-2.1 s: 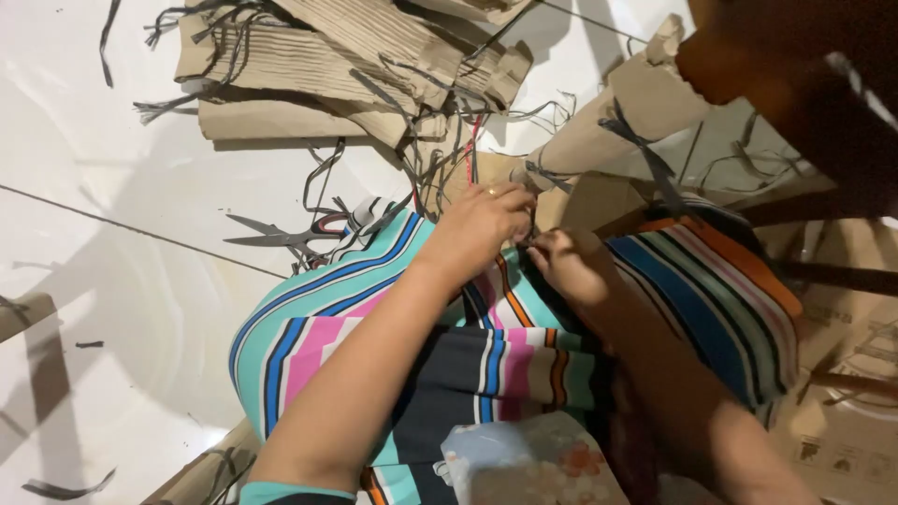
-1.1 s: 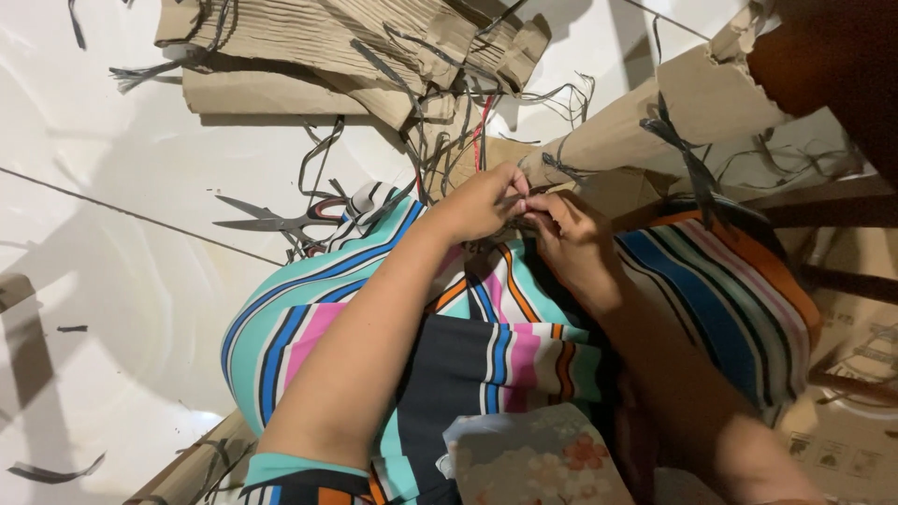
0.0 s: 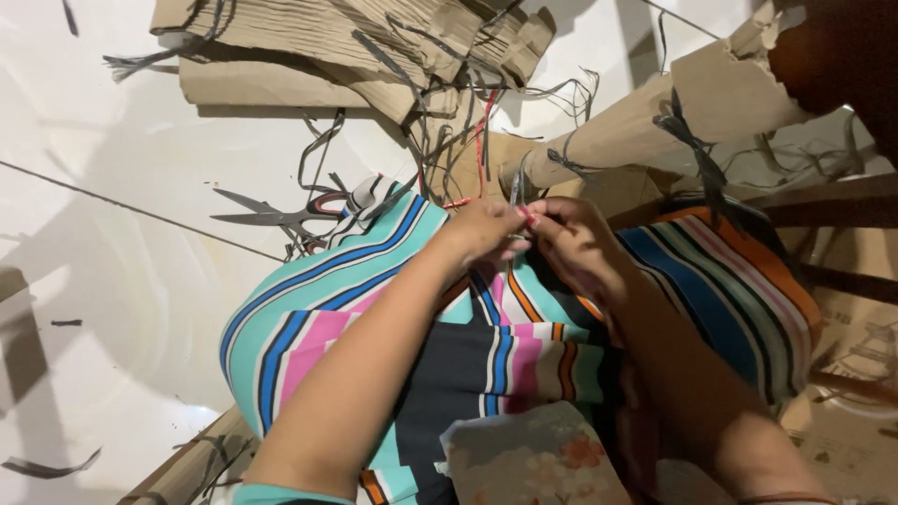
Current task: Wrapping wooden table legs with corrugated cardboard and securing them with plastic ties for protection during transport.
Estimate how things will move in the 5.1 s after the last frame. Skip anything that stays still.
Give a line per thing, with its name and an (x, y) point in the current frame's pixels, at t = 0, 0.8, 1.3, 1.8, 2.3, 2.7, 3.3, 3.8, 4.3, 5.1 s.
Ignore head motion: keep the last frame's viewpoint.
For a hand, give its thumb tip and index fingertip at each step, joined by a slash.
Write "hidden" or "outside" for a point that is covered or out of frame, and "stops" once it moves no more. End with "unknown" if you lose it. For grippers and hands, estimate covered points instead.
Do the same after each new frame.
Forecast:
black plastic tie: (518, 194) (511, 174) (510, 173) (511, 174) (512, 173) (495, 188) (499, 171) (503, 175) (503, 178) (523, 179)
left hand: (523, 211)/(523, 220) (504, 148)/(508, 160) (489, 132)/(503, 146) (518, 173)/(509, 166) (507, 186)/(509, 180) (507, 193)/(508, 186) (508, 184)/(508, 181) (498, 176)/(504, 182) (495, 178)/(501, 183) (497, 187)/(513, 181)
right hand: (528, 224)/(520, 226) (513, 229)/(512, 229) (536, 229)/(529, 239) (539, 239)/(531, 219) (518, 229)/(513, 230) (492, 192)/(491, 194) (505, 190)/(500, 184) (513, 200)/(516, 193) (518, 198)/(522, 192) (521, 187)/(529, 190)

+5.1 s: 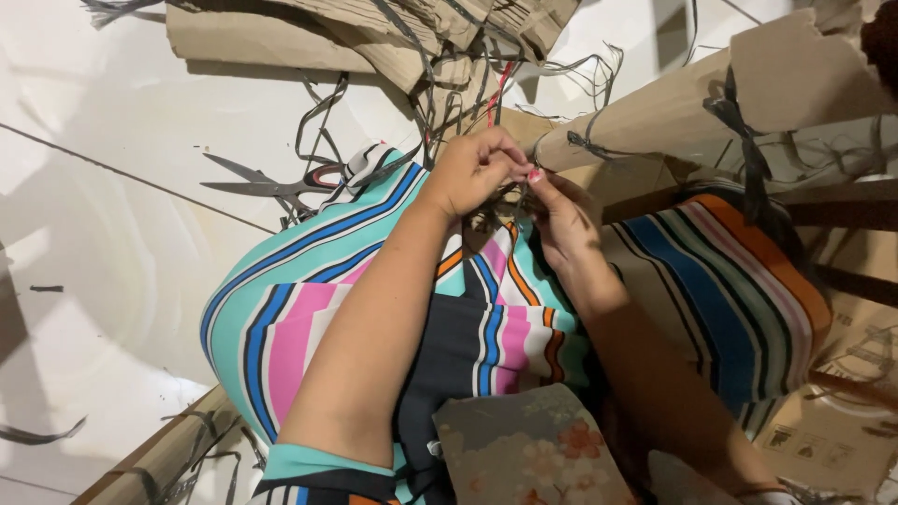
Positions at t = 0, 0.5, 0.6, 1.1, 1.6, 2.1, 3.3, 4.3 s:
wooden chair with round seat: (873, 63) (873, 63) (873, 63) (873, 63) (873, 63) (873, 63) (873, 63) outside
black plastic tie: (533, 161) (537, 159) (536, 160) (531, 165) (532, 166) (532, 160) (614, 78) (614, 78)
left hand: (509, 166)/(525, 162) (522, 172)/(528, 130) (524, 172)/(527, 127) (527, 177)/(526, 140) (520, 145)/(510, 148) (522, 155)/(520, 137) (552, 176)/(553, 93) (593, 189)/(588, 82)
right hand: (530, 170)/(536, 174) (534, 178)/(536, 182) (532, 181)/(536, 181) (524, 191)/(534, 183) (530, 196)/(537, 186) (527, 198)/(535, 193) (606, 152)/(613, 134) (787, 115)/(787, 103)

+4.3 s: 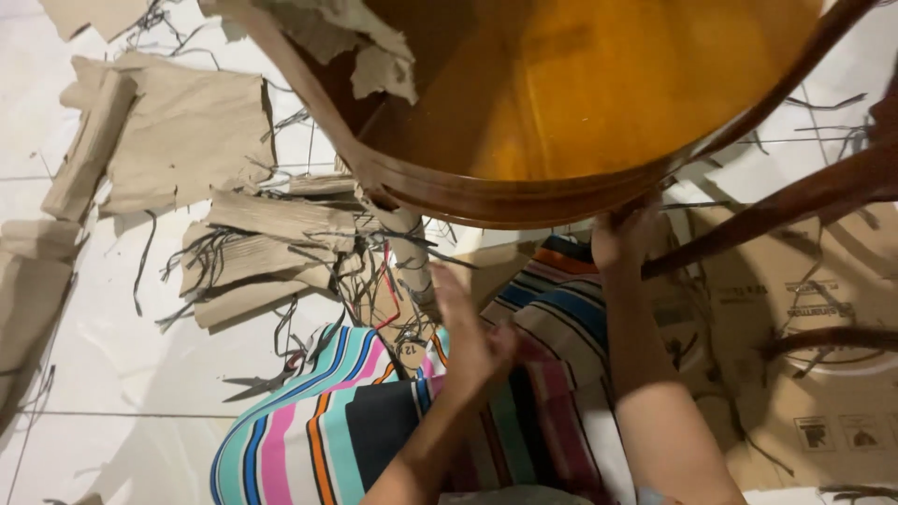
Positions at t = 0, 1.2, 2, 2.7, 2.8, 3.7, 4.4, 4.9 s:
wooden chair with round seat: (561, 84) (530, 68) (495, 102) (506, 117) (516, 114) (484, 166) (458, 183) (480, 174)
bunch of corrugated cardboard pieces: (267, 255) (267, 255) (267, 255) (267, 255) (267, 255) (267, 255) (219, 328) (155, 388)
corrugated cardboard sheet: hidden hidden hidden hidden hidden hidden (356, 238) (343, 258)
left hand: (509, 315)/(449, 267) (410, 256)/(370, 218) (444, 335)/(443, 336) (393, 311)/(383, 291) (394, 314)/(385, 294) (386, 310)/(359, 287) (388, 300)/(347, 270) (402, 293)/(386, 265)
right hand: (644, 191)/(644, 182) (539, 248)/(572, 240) (443, 331)/(436, 308) (379, 255)/(387, 232) (386, 255)/(394, 232) (381, 297)/(382, 284) (365, 300)/(357, 274) (387, 333)/(380, 319)

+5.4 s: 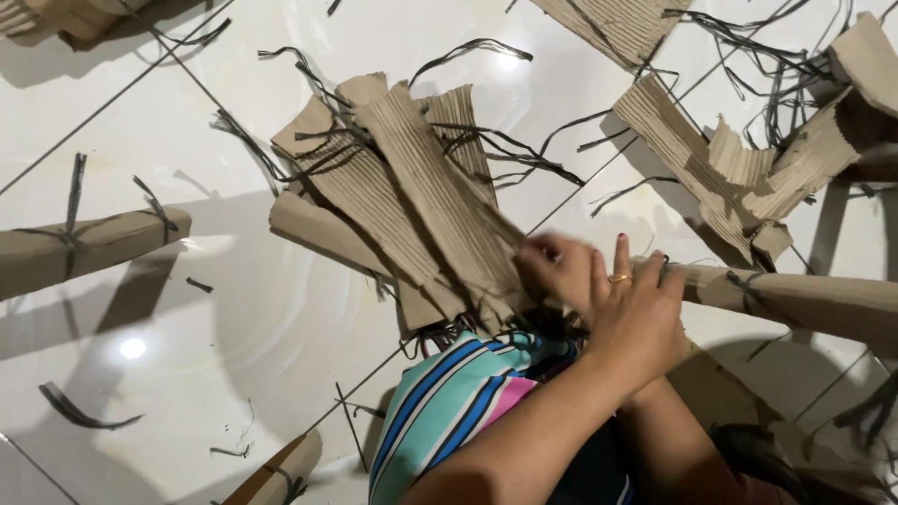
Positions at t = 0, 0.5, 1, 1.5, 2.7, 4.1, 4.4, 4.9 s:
wooden chair with round seat: (863, 311) (847, 303) outside outside (886, 248) outside outside outside
bunch of corrugated cardboard pieces: (393, 203) (358, 209) (360, 324) stops
corrugated cardboard sheet: (484, 210) (444, 193) (432, 273) (499, 278) stops
left hand: (665, 318)/(678, 272) (669, 303)/(687, 267) (678, 308)/(695, 280) (691, 389)/(696, 368) (694, 442)/(741, 410) (655, 321)/(678, 280) (739, 359)/(723, 307) (789, 385)/(777, 348)
right hand: (519, 264)/(525, 247) (472, 227)/(468, 223) (520, 326)/(514, 308) (782, 462)/(805, 465) (769, 435)/(791, 464) (718, 326)/(754, 343) (754, 349)/(790, 359) (773, 377)/(830, 364)

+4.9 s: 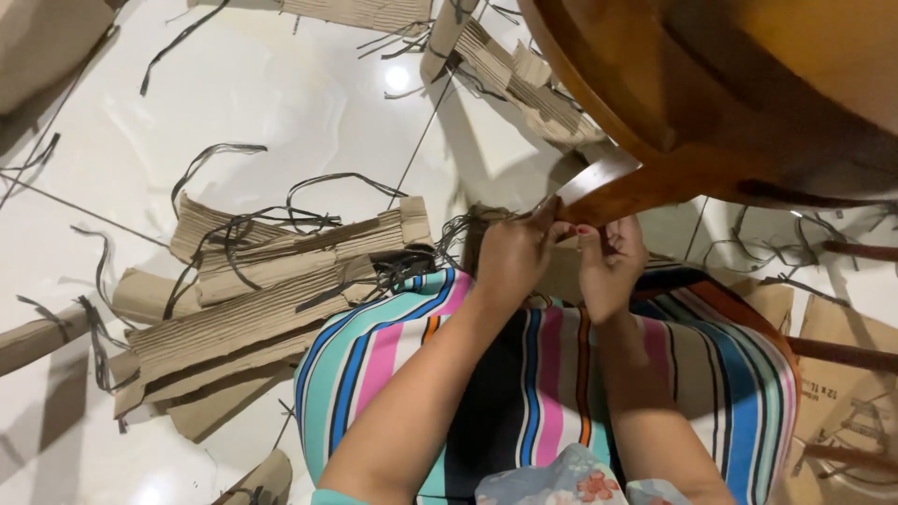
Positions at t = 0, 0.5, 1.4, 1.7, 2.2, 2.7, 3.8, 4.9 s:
wooden chair with round seat: (737, 91) (710, 72) (702, 26) (706, 28) (690, 30) stops
corrugated cardboard sheet: (316, 252) (316, 252) (316, 252) (316, 252) (316, 252) (316, 252) (461, 276) (426, 175)
black plastic tie: hidden hidden hidden hidden hidden hidden (341, 190) (454, 170)
left hand: (567, 223)/(554, 198) (504, 216)/(496, 196) (418, 216)/(419, 171) (396, 237)/(410, 214) (324, 244)/(348, 217) (317, 248)/(342, 229) (431, 290)/(442, 234) (414, 179)/(401, 167)
right hand: (584, 224)/(613, 192) (519, 220)/(538, 188) (464, 192)/(485, 177) (464, 214)/(479, 199) (437, 207)/(466, 184) (345, 243)/(341, 228) (537, 294)/(534, 242) (503, 185)/(480, 220)

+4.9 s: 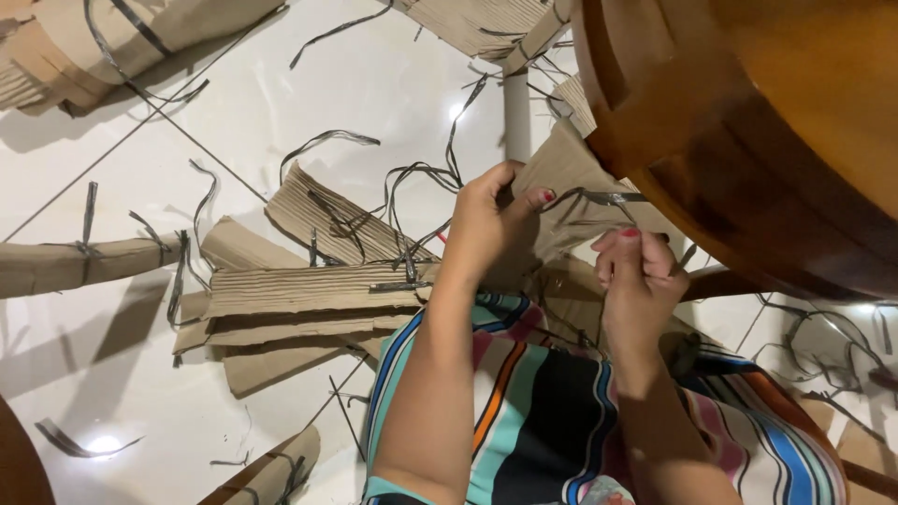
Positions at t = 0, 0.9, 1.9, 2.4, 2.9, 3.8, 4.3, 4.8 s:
corrugated cardboard sheet: (568, 196) (575, 187) (640, 242) (662, 248) (667, 244) (647, 246) (661, 243) (662, 247)
black plastic tie: (596, 198) (575, 173) (635, 242) (628, 251) hidden hidden hidden hidden
black plastic tie: hidden hidden hidden hidden hidden (488, 284) (625, 295) (673, 281)
left hand: (551, 197)/(537, 185) (546, 163)/(533, 156) (630, 237)/(615, 204) (601, 234)/(587, 197) (593, 216)/(571, 197) (583, 241)/(574, 219) (584, 234)/(572, 211) (581, 235)/(569, 211)
right hand: (636, 221)/(599, 247) (551, 242)/(590, 226) (601, 276)/(613, 274) (627, 282)/(640, 279) (591, 328)/(598, 327) (497, 302)/(484, 289) (650, 324)/(650, 328) (678, 297)/(670, 301)

